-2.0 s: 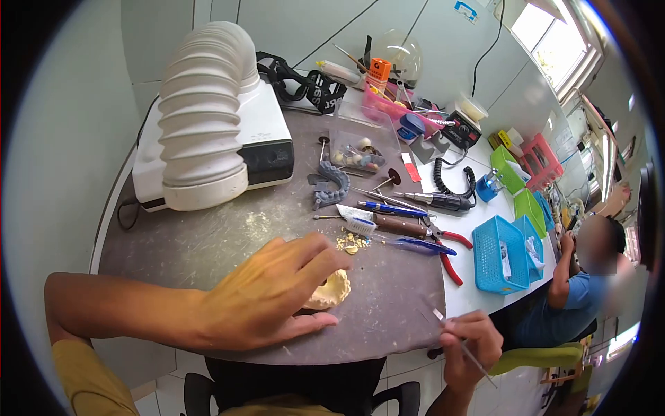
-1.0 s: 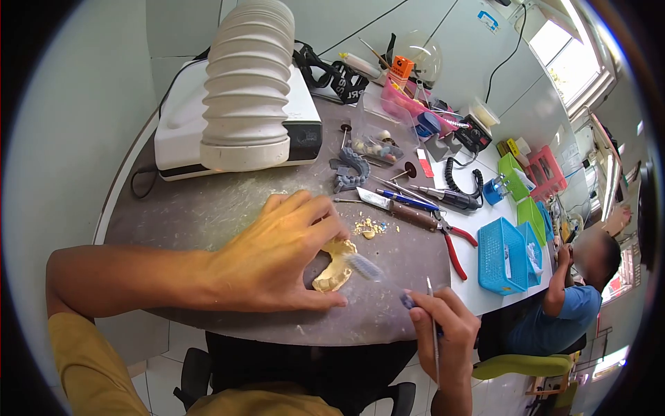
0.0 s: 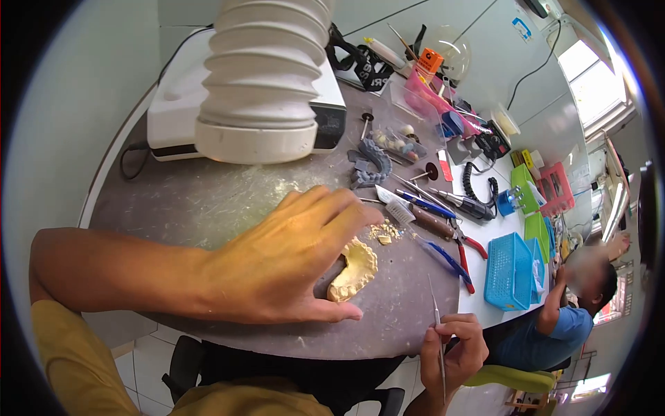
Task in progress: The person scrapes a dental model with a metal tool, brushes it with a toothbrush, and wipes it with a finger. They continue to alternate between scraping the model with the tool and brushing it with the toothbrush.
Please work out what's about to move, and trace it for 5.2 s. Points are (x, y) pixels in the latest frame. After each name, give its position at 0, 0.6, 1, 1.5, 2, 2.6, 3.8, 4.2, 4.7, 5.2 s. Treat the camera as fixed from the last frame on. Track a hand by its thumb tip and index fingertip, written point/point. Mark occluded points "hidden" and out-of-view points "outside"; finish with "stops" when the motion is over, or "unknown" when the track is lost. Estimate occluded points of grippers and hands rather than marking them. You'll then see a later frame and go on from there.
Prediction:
yellow plaster dental model: (356, 270) (361, 289) (360, 289) (364, 296) (376, 298) (353, 288) (367, 282) (357, 290) stops
thin metal scraping tool: (439, 338) (437, 352) (403, 342) (395, 345) (428, 321) (421, 327) (436, 339) (427, 344) (406, 344) (395, 347)
left hand: (349, 309)/(379, 217) (352, 324)/(396, 238) (337, 268)/(362, 242) (355, 280)/(357, 254) (357, 272)/(367, 254) (358, 267)/(370, 240) (327, 326)/(388, 244) (325, 332)/(402, 261) (319, 321)/(394, 261) (322, 315)/(401, 248)
right hand: (425, 327)/(440, 324) (442, 370)/(433, 341) (375, 321)/(396, 316) (362, 320)/(391, 324) (382, 328)/(410, 290) (415, 325)/(405, 290) (418, 329)/(425, 299) (377, 319)/(399, 316) (365, 324)/(380, 322) (360, 331)/(375, 325)

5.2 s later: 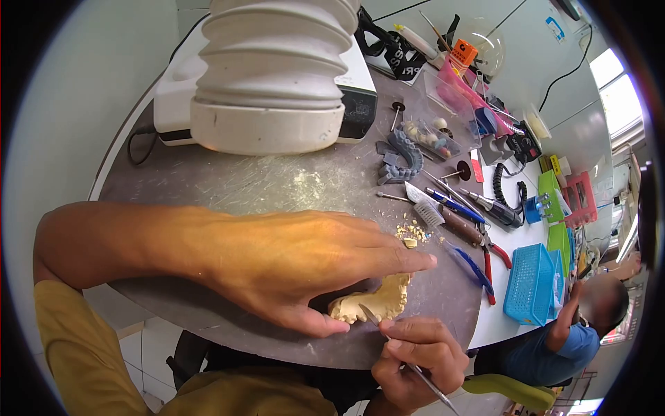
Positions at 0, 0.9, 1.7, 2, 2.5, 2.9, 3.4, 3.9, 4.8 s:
thin metal scraping tool: (409, 363) (423, 360) (411, 357) (414, 357) (417, 354) (413, 352) (430, 346) (404, 354) (421, 356)
left hand: (336, 322)/(430, 257) (334, 315)/(433, 253) (335, 317)/(425, 262) (335, 315)/(425, 257) (333, 314)/(423, 257) (335, 314)/(425, 258) (334, 317)/(428, 263) (335, 309)/(429, 251) (340, 308)/(427, 249)
right hand: (374, 341)/(391, 338) (381, 342)/(398, 336) (377, 338)/(397, 339) (379, 332)/(393, 333) (383, 331)/(392, 330) (388, 329)/(395, 328) (391, 334)/(404, 327) (380, 336)/(385, 330) (391, 335)/(400, 332)

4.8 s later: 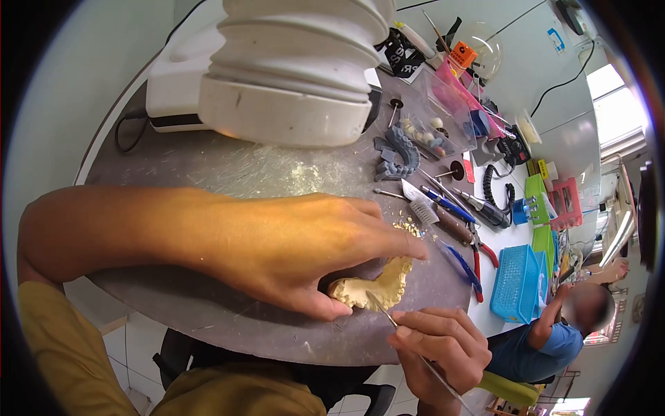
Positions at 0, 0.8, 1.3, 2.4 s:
yellow plaster dental model: (378, 289) (378, 289) (379, 292) (385, 270)
left hand: (337, 305)/(426, 248) (336, 302)/(422, 245) (337, 306)/(426, 251) (343, 287)/(419, 224)
right hand: (386, 332)/(398, 329) (387, 326)/(394, 324) (386, 330)/(401, 330) (389, 309)/(400, 306)

